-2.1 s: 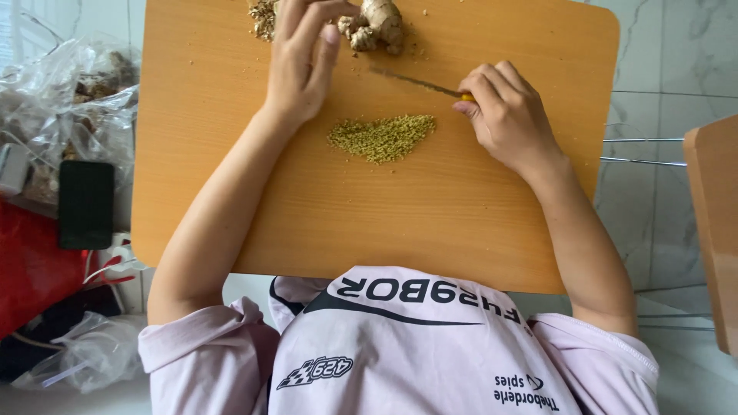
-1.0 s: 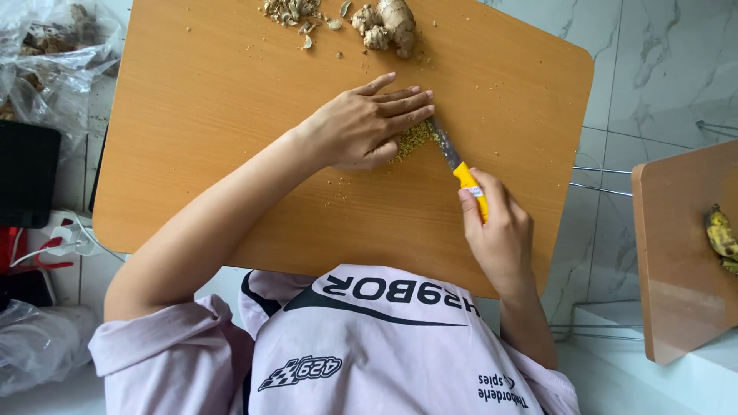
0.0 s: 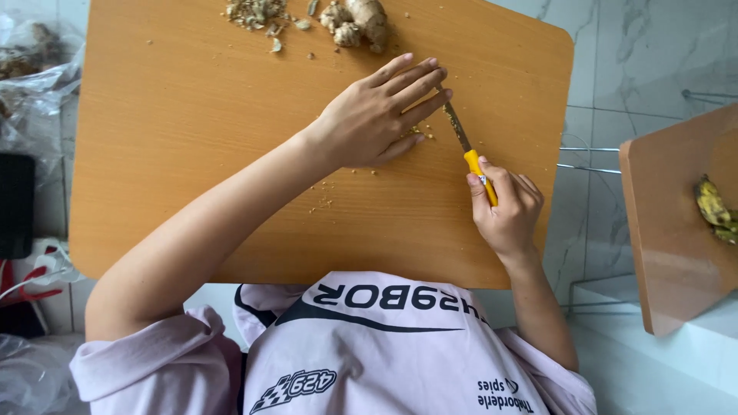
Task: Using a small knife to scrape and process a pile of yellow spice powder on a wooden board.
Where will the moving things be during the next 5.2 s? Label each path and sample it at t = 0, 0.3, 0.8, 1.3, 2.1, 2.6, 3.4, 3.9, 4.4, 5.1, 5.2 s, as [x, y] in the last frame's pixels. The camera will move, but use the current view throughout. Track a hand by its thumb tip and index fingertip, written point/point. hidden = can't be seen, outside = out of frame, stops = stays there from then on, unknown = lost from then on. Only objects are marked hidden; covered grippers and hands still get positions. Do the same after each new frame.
small knife with yellow handle: [467, 149] [494, 160] [490, 161] [443, 164] [429, 164] [425, 166] [412, 170] [409, 171] [401, 170] stops
left hand: [426, 139]/[451, 94] [450, 122]/[486, 108] [442, 118]/[488, 95] [395, 113]/[434, 100] [376, 131]/[416, 98] [372, 124]/[405, 97] [375, 117]/[404, 96] [373, 114]/[403, 96] stops
right hand: [471, 173]/[482, 168] [493, 184]/[504, 179] [490, 184]/[500, 181] [446, 188]/[453, 181] [434, 189]/[440, 179] [430, 191]/[433, 184] [415, 194]/[421, 188] [408, 197]/[412, 182] [402, 196]/[402, 178] stops

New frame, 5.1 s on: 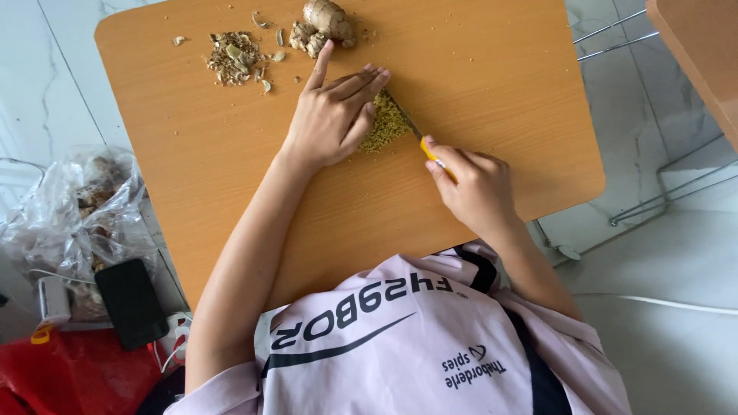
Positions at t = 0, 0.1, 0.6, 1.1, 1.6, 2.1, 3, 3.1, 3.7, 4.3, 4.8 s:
small knife with yellow handle: [421, 138] [418, 139] [422, 139] [422, 142] [418, 139] [420, 142] [415, 140] [416, 141] [414, 146] [410, 150] [417, 150]
left hand: [370, 104]/[389, 72] [368, 102]/[388, 70] [364, 99]/[387, 74] [360, 103]/[383, 82] [361, 96]/[383, 78] stops
right hand: [434, 160]/[430, 146] [430, 161]/[425, 148] [435, 158]/[430, 143] [437, 160]/[429, 146] [430, 158]/[422, 150] [431, 162]/[425, 150] [426, 158]/[419, 149] [432, 162]/[421, 147] [427, 173]/[416, 152] [422, 174]/[410, 159] [436, 176]/[423, 145]

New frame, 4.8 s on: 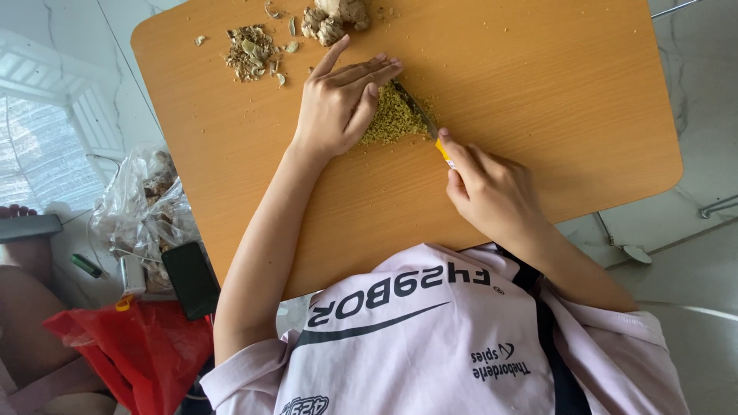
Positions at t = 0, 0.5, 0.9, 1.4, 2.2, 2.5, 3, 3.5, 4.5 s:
small knife with yellow handle: [437, 139] [430, 137] [428, 138] [425, 133] [423, 137] [420, 137] [420, 142] [417, 145] [418, 135]
left hand: [372, 85]/[401, 66] [367, 78]/[397, 64] [367, 79]/[395, 67] [366, 77]/[391, 62] [364, 77]/[390, 63] [363, 76]/[390, 64] [364, 75]/[392, 69] [363, 76]/[388, 69] [364, 75]/[387, 58]
right hand: [459, 168]/[442, 134] [441, 162]/[441, 165] [446, 169]/[446, 175] [442, 158]/[428, 153] [440, 172]/[432, 160] [439, 170]/[432, 161] [441, 173]/[429, 164] [441, 178]/[433, 189] [436, 168]/[436, 172]

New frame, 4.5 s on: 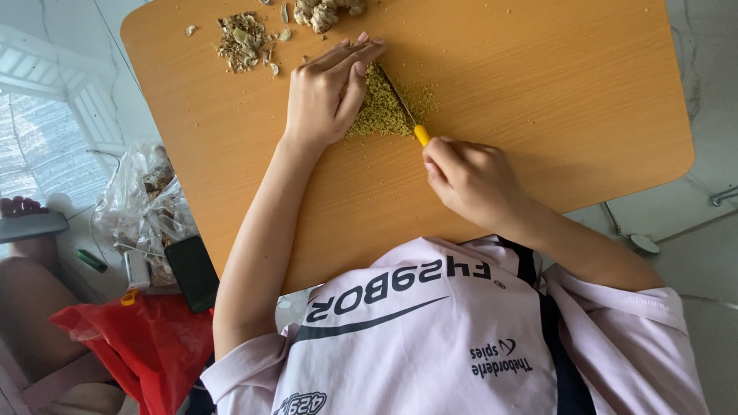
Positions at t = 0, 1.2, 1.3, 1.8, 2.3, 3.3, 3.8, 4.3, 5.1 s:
small knife with yellow handle: [416, 126] [436, 118] [437, 118] [428, 130] [421, 134] [404, 134] [410, 134] [420, 133] [432, 118]
left hand: [359, 64]/[383, 45] [363, 65]/[389, 47] [366, 64]/[389, 47] [370, 69]/[395, 50] [372, 68]/[396, 53] [364, 64]/[387, 48] stops
right hand: [435, 159]/[434, 164] [457, 147]/[463, 146] [460, 148]/[465, 145] [446, 166]/[446, 166] [436, 173]/[438, 169] [415, 170]/[410, 164] [421, 166]/[421, 165] [434, 164]/[435, 158] [449, 148]/[455, 141]

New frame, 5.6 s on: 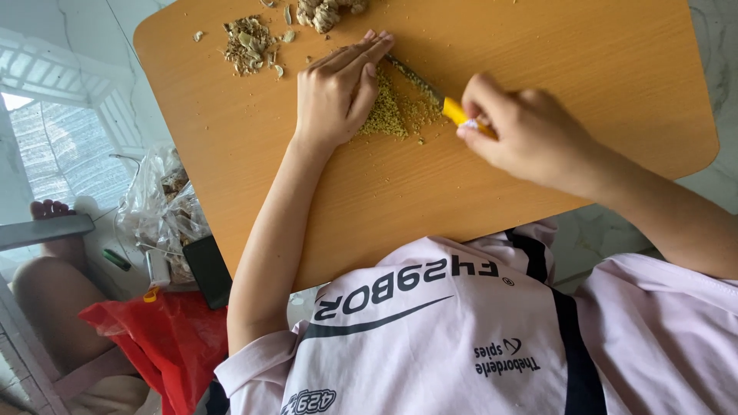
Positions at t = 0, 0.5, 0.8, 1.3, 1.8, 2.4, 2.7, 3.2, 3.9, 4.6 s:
small knife with yellow handle: [444, 104] [456, 91] [456, 91] [470, 74] [475, 81] [472, 97] [458, 114] [472, 100] [495, 70] [470, 114]
left hand: [367, 63]/[391, 40] [369, 64]/[392, 38] [369, 63]/[392, 39] [370, 70]/[395, 41] [378, 76]/[402, 45] [376, 79]/[405, 52] [373, 74]/[399, 57] [389, 100]/[407, 46] [404, 105]/[417, 47] [386, 85]/[404, 64]
right hand: [467, 129]/[476, 117] [482, 112]/[502, 100] [479, 110]/[494, 108] [499, 73]/[490, 65] [495, 80]/[496, 75] [490, 110]/[496, 98] [475, 132]/[481, 121] [497, 105]/[500, 109] [517, 66]/[527, 70] [488, 124]/[495, 122]

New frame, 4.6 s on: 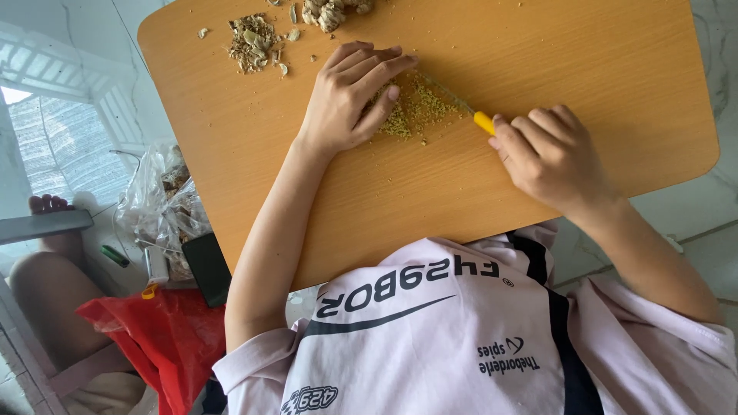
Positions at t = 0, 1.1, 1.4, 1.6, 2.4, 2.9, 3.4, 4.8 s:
small knife with yellow handle: [475, 115] [443, 128] [445, 128] [443, 129] [448, 47] [447, 33] [440, 24] [441, 31]
left hand: [393, 85]/[412, 63] [371, 72]/[392, 63] [381, 67]/[394, 47] [385, 67]/[397, 47] [364, 57]/[379, 41] [364, 64]/[383, 50] [358, 53]/[372, 41] [340, 57]/[357, 35]
right hand: [493, 126]/[500, 124] [462, 145]/[451, 141] [458, 142]/[449, 137] [454, 143]/[448, 142] [472, 30]/[468, 36] [476, 15]/[463, 22] [473, 10]/[459, 11] [464, 20]/[456, 14]

